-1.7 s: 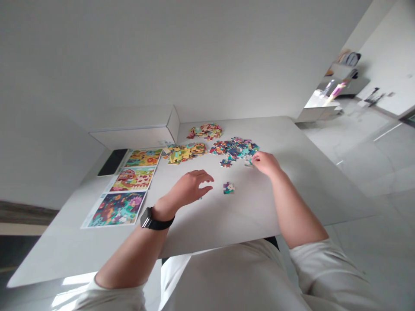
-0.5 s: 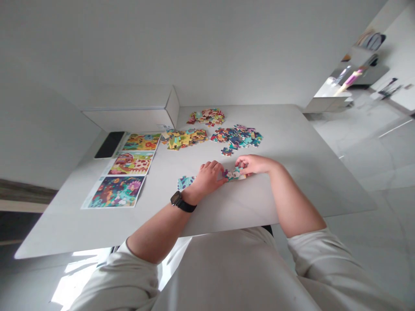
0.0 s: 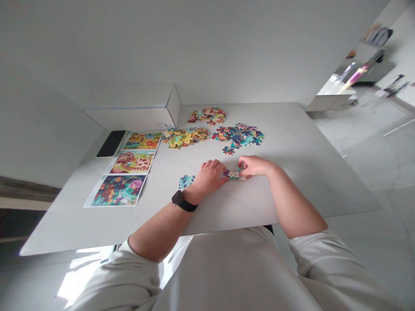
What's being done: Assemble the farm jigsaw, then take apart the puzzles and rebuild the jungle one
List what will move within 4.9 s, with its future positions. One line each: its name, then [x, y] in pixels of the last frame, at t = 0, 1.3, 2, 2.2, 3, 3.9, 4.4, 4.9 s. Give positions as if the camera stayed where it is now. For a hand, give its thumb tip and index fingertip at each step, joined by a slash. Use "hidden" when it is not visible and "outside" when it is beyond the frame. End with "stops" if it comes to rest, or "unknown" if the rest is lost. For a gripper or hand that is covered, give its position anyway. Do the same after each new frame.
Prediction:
purple and white jigsaw piece: [228, 175] hidden [230, 177] [230, 177] [230, 177] [237, 180] stops
teal and white jigsaw piece: [237, 174] [243, 176] stops
yellow and teal corner jigsaw piece: hidden hidden hidden [259, 135] [267, 128] [254, 173] [255, 176] [254, 177]
left hand: [227, 178]/[226, 172] [233, 193]/[242, 184] [224, 172]/[227, 167] [225, 172]/[229, 166] [223, 169]/[229, 165] [232, 181]/[236, 179] [232, 186]/[237, 183] [233, 188]/[238, 185]
right hand: [240, 176]/[238, 169] [240, 171]/[242, 168] [262, 140]/[261, 140] [261, 137]/[258, 135] [265, 127]/[272, 127] [250, 172]/[251, 166] [252, 177]/[255, 171] [251, 173]/[253, 168]

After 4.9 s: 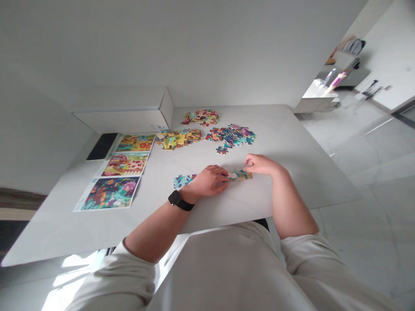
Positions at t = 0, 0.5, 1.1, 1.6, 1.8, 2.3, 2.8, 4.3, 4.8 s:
light blue joined jigsaw section: [184, 181] [184, 181] [191, 177] [195, 177] hidden hidden hidden [190, 180] [190, 180]
purple and green jigsaw piece: hidden hidden hidden hidden hidden [256, 138] [268, 144] [245, 152] [240, 156]
left hand: [227, 186]/[232, 183] [229, 188]/[236, 183] [195, 185]/[194, 176] [202, 183]/[201, 176] [212, 177]/[209, 172] [214, 180]/[217, 175] [214, 182]/[218, 172] [229, 160]/[227, 158] [233, 161]/[231, 164]
right hand: [244, 172]/[246, 166] [244, 177]/[244, 173] [239, 162]/[235, 162] [237, 161]/[234, 161] [240, 157]/[237, 153] [259, 143]/[254, 136] [273, 146]/[268, 145] [243, 151]/[246, 150] [239, 155]/[241, 153]

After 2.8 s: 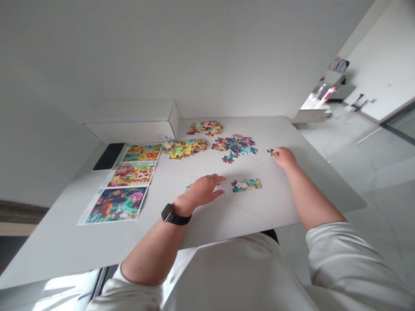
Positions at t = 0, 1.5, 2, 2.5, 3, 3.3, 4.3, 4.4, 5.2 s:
purple and green jigsaw piece: [271, 153] [254, 162] [251, 166] [256, 169] [256, 172] [254, 172] stops
left hand: [222, 191]/[226, 181] [237, 169]/[235, 167] [240, 170]/[238, 173] [241, 178]/[244, 167] [245, 187]/[251, 183] [244, 187]/[251, 183] [245, 187]/[255, 182] [245, 184]/[254, 178] [208, 173]/[212, 171]
right hand: [276, 154]/[271, 154] [250, 160]/[252, 159] [247, 164]/[247, 162] [253, 169]/[254, 165] [252, 175]/[254, 170] [252, 174]/[252, 171] [254, 174]/[253, 171] [254, 174]/[253, 172] [251, 166]/[249, 162]

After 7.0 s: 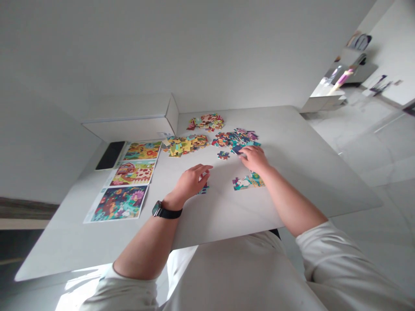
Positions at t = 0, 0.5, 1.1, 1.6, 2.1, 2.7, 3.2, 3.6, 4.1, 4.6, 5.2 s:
navy patterned jigsaw piece: hidden [244, 151] [243, 152] [243, 152] [242, 157] [237, 161] stops
left hand: [208, 174]/[213, 169] [206, 173]/[211, 167] [207, 174]/[212, 168] [206, 174]/[211, 167] [205, 172]/[210, 167] [205, 173]/[210, 167] [212, 168]/[215, 163] [229, 155]/[233, 149] [231, 160]/[243, 154] [232, 155]/[238, 148] [231, 158]/[236, 156]
right hand: [240, 157]/[237, 153] [244, 156]/[243, 149] [248, 151]/[248, 143] [258, 153]/[249, 150] [254, 155]/[244, 155] [254, 155]/[244, 149] [258, 154]/[251, 150] [257, 152]/[251, 147] [249, 155]/[242, 151] [248, 155]/[244, 151] [253, 152]/[248, 148]

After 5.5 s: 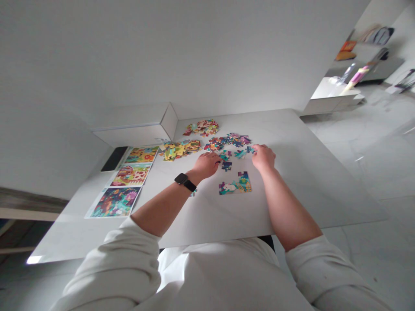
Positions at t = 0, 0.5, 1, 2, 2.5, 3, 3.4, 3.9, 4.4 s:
navy patterned jigsaw piece: [226, 166] [226, 166] [226, 166] [226, 166] [227, 165] [234, 160] stops
magenta and teal jigsaw piece: hidden hidden hidden hidden hidden hidden hidden [216, 156] [199, 174]
left hand: [217, 163]/[222, 161] [207, 164]/[211, 162] [204, 168]/[208, 163] [207, 174]/[210, 166] [211, 178]/[213, 169] [220, 159]/[222, 151] [227, 156]/[227, 148] [218, 158]/[215, 149] [195, 173]/[191, 166]
right hand: [257, 153]/[252, 147] [262, 156]/[257, 153] [260, 154]/[257, 149] [253, 155]/[251, 151] [230, 168]/[228, 162] [238, 161]/[236, 159] [238, 161]/[236, 159] [239, 161]/[237, 159] [246, 149]/[239, 144]

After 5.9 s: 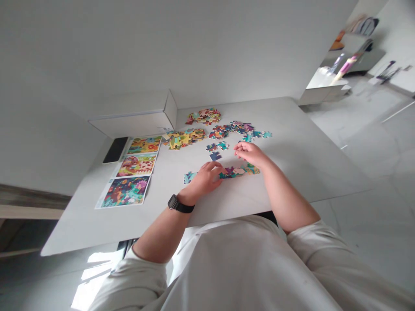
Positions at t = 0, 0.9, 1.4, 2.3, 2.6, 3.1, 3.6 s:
left hand: [222, 178]/[227, 173] [222, 180]/[229, 175] [219, 176]/[223, 172] [203, 161]/[202, 146] [204, 163]/[202, 146] [203, 164]/[201, 147] [204, 164]/[209, 159]
right hand: [235, 154]/[233, 152] [234, 153]/[231, 151] [226, 171]/[224, 169] [228, 162]/[225, 161] [243, 140]/[240, 139] [245, 137]/[237, 137] [253, 133]/[245, 131]

